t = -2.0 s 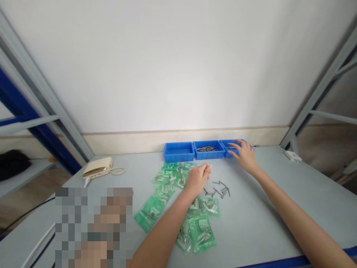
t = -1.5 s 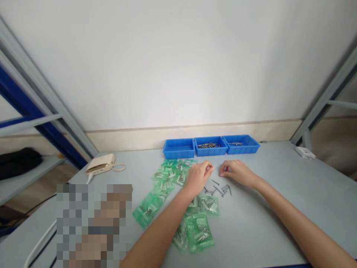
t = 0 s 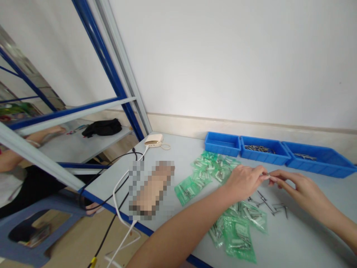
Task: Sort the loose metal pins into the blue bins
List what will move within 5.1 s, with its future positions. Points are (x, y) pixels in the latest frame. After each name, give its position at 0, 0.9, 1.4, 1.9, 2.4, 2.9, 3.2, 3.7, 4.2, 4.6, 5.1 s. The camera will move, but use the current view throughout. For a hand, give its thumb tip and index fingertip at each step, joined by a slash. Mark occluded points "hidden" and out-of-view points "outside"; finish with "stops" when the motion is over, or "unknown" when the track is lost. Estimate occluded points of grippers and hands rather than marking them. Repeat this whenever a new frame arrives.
left hand: (270, 179)/(265, 173) (269, 179)/(262, 178) (270, 179)/(262, 179) (271, 179)/(267, 175) (270, 179)/(265, 180) (273, 182)/(266, 178) (275, 183)/(267, 176) (275, 184)/(265, 179) (269, 178)/(259, 182) (270, 180)/(263, 180) (270, 179)/(265, 178)
right hand: (271, 180)/(267, 182) (268, 185)/(265, 184) (269, 184)/(267, 183) (270, 184)/(268, 186) (270, 183)/(271, 188) (270, 185)/(267, 185) (271, 184)/(268, 185) (271, 183)/(269, 186) (266, 185)/(263, 183) (269, 183)/(270, 190) (272, 181)/(271, 188)

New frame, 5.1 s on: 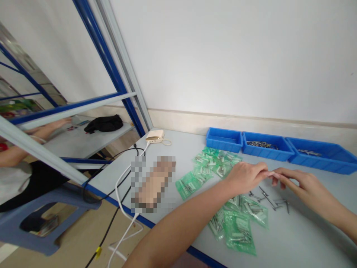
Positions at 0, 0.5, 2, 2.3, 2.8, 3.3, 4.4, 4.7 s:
metal pin: hidden hidden (265, 181) (271, 174) (269, 171) stops
left hand: (272, 175)/(267, 173) (269, 172)/(259, 178) (263, 170)/(259, 173) (268, 176)/(270, 172) (269, 171)/(262, 173) (268, 170)/(262, 170) (270, 172)/(264, 167) (268, 171)/(263, 167)
right hand: (274, 177)/(272, 184) (270, 180)/(267, 175) (267, 182)/(267, 185) (270, 176)/(269, 177) (271, 173)/(270, 171) (268, 175)/(267, 172) (272, 178)/(269, 176) (270, 178)/(268, 177)

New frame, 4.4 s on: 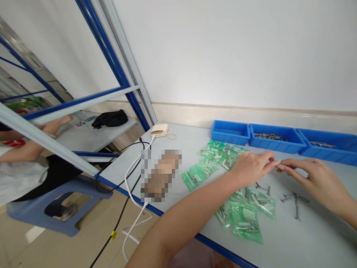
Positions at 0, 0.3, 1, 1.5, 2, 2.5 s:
left hand: (280, 164)/(273, 159) (277, 163)/(271, 160) (278, 162)/(270, 163) (280, 164)/(274, 160) (278, 163)/(275, 163) (281, 163)/(268, 172)

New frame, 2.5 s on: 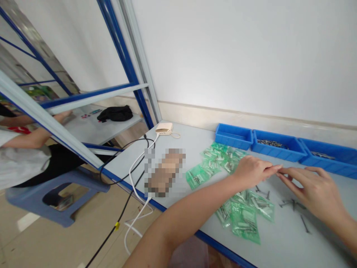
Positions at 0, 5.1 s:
left hand: (282, 169)/(269, 177) (156, 173)/(166, 155)

